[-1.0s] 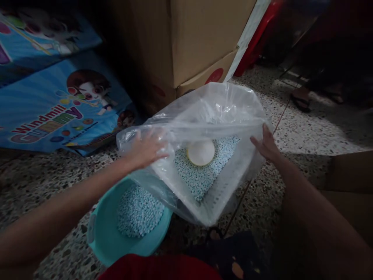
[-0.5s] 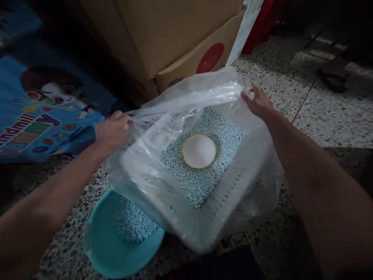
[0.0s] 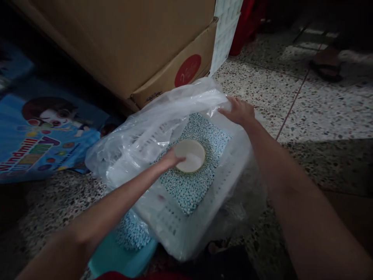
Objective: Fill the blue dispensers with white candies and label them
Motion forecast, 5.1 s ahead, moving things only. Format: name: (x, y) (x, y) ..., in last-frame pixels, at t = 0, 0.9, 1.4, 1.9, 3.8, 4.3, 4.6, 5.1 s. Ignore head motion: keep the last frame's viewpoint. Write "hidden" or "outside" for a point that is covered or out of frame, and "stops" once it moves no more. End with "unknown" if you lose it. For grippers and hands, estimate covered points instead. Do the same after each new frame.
small yellow bowl with white inside: (195, 143) (200, 125) (195, 162) (190, 170) (114, 225) (107, 209) (144, 202) (151, 193)
large clear plastic bag: (178, 159) (180, 158) (166, 155) (178, 162) hidden (112, 216) (133, 197) (154, 179)

